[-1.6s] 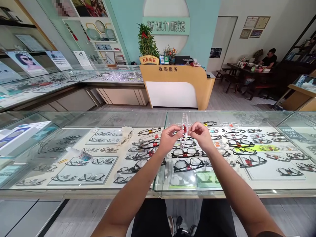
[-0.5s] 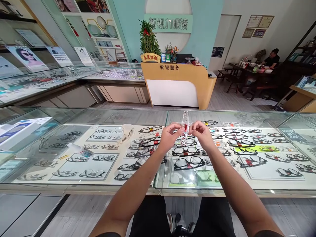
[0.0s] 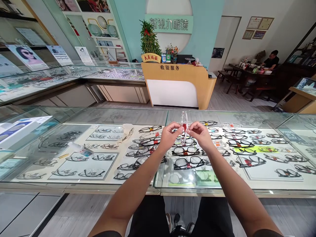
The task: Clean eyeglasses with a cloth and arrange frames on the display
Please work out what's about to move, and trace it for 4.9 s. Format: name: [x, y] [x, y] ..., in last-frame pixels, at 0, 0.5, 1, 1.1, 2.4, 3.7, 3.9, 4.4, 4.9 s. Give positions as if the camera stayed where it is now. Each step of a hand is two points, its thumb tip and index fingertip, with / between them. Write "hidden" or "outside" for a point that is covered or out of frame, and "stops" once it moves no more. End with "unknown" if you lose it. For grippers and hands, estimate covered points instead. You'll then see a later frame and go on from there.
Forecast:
clear-framed eyeglasses: [184, 127] [184, 123] [186, 124] [187, 124] [183, 124] [192, 123] [191, 122] [184, 126] [179, 130]
small white spray bottle: [80, 149] [80, 149] [80, 149] [80, 149] [80, 149] [89, 139] [142, 123] [166, 130] [171, 133]
left hand: [185, 128]/[182, 131] [182, 126]/[179, 129] [184, 127]/[181, 129] [185, 128]/[182, 130] [185, 129]/[181, 130] [111, 129]/[108, 126] [151, 121]/[148, 123] [158, 117]/[168, 136] [174, 125]/[172, 139]
right hand: [186, 131]/[191, 131] [202, 120]/[203, 122] [188, 129]/[190, 124] [187, 128]/[191, 121] [183, 136]/[181, 126] [189, 130]/[186, 123] [190, 129]/[186, 125] [187, 131]/[182, 134] [182, 137]/[177, 140]

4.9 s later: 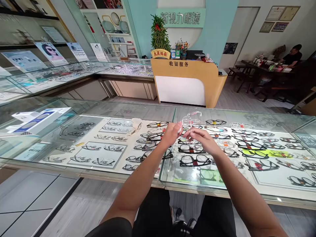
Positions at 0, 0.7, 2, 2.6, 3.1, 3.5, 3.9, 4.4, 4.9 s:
clear-framed eyeglasses: [187, 126] [196, 122] [198, 125] [198, 124] [197, 124] [195, 122] [197, 101] [202, 97] [192, 103]
small white spray bottle: [179, 130] [182, 133] [91, 146] [90, 143] stops
beige cleaning cloth: [136, 125] [136, 125] [136, 125] [137, 124] [131, 127] [132, 116] [175, 116] [187, 114] [184, 106]
left hand: [182, 121]/[179, 136] [190, 129]/[181, 140] [102, 145]/[89, 139] [136, 125]/[137, 122] [135, 117]/[132, 117] [128, 101]/[130, 108] [174, 84]/[172, 91] [189, 95]/[184, 100] [190, 93]/[182, 102]
right hand: [189, 133]/[184, 137] [198, 124]/[190, 127] [202, 125]/[195, 127] [201, 125]/[194, 129] [200, 125]/[194, 128] [197, 123]/[191, 127] [201, 99]/[190, 109] [203, 95]/[195, 101] [191, 103]/[184, 110]

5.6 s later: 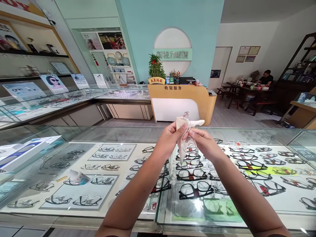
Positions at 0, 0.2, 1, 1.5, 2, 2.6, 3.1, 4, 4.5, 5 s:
beige cleaning cloth: [185, 132] [186, 133] [189, 133] [189, 134] [190, 138] [184, 138] [186, 138] [185, 138] stops
right hand: [190, 132]/[184, 140] [188, 131]/[182, 139] [190, 133]/[182, 138] [191, 132]/[185, 140] [197, 128]/[197, 134] [193, 131]/[194, 137] [195, 129]/[197, 136] [193, 133]/[199, 132] [193, 134]/[199, 134] [192, 139]/[199, 136]

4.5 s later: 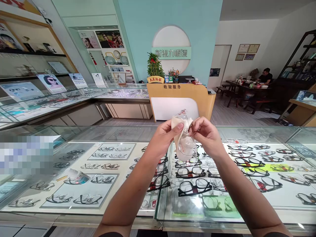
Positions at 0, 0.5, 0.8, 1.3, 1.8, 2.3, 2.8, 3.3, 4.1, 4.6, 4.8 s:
clear-framed eyeglasses: [186, 130] [185, 131] [185, 131] [185, 129] [185, 134] [186, 132] [186, 132] [185, 132] [186, 132] [188, 129] [193, 124]
beige cleaning cloth: [183, 136] [181, 137] [181, 137] [182, 138] [183, 137] [186, 136] [186, 142] [185, 140] [179, 140] [182, 135] [185, 135]
left hand: [185, 124]/[186, 126] [185, 126]/[185, 127] [186, 128]/[184, 128] [184, 124]/[183, 121] [189, 128]/[182, 124] [185, 124]/[182, 123] [186, 124]/[182, 121] [185, 125]/[180, 125] [184, 124]/[180, 124] [182, 120]/[183, 124] [179, 117]/[181, 122]
right hand: [190, 132]/[197, 132] [190, 137]/[197, 134] [189, 139]/[196, 136] [186, 133]/[185, 135] [185, 135]/[183, 139] [185, 132]/[183, 135] [185, 133]/[184, 137] [185, 133]/[183, 136] [185, 133]/[184, 137] [191, 129]/[188, 132] [196, 123]/[193, 126]

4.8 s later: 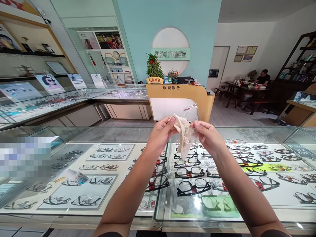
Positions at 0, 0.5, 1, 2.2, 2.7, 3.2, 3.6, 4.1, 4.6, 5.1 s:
clear-framed eyeglasses: [192, 124] [198, 120] [195, 120] [190, 121] [186, 123] [186, 118] [185, 117] [186, 117] [184, 116] [182, 115]
left hand: [177, 117]/[180, 122] [182, 120]/[184, 124] [189, 127]/[188, 126] [201, 136]/[195, 133] [196, 129]/[194, 129] [186, 124]/[187, 129] [192, 128]/[189, 125] [191, 127]/[189, 126] [189, 127]/[187, 126] [188, 124]/[186, 123]
right hand: [194, 123]/[191, 126] [200, 119]/[197, 123] [198, 120]/[195, 124] [194, 122]/[189, 127] [195, 124]/[188, 130] [193, 130]/[191, 121] [191, 134]/[194, 123] [190, 135]/[194, 131] [188, 135]/[195, 130] [188, 131]/[197, 130]

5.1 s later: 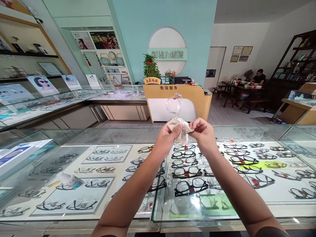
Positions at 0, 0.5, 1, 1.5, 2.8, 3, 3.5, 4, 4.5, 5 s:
clear-framed eyeglasses: [177, 115] [180, 116] [185, 119] [185, 120] [198, 116] [202, 114] [195, 123] [188, 132] [188, 128] [181, 116]
beige cleaning cloth: [180, 129] [180, 131] [180, 134] [182, 136] [180, 139] [157, 138] [114, 158] stops
left hand: [183, 124]/[182, 123] [185, 129]/[182, 127] [186, 127]/[188, 127] [191, 131]/[187, 130] [174, 119]/[172, 132] [161, 114]/[158, 128] [132, 127]/[120, 132] [189, 143]/[186, 113] [183, 137]/[174, 115] [174, 127]/[157, 107]
right hand: [183, 131]/[193, 130] [185, 136]/[192, 131] [187, 122]/[183, 122] [187, 122]/[183, 125] [201, 116]/[199, 120] [205, 113]/[203, 118] [196, 123]/[195, 130] [197, 129]/[196, 140] [201, 125]/[199, 123] [196, 128]/[203, 108]

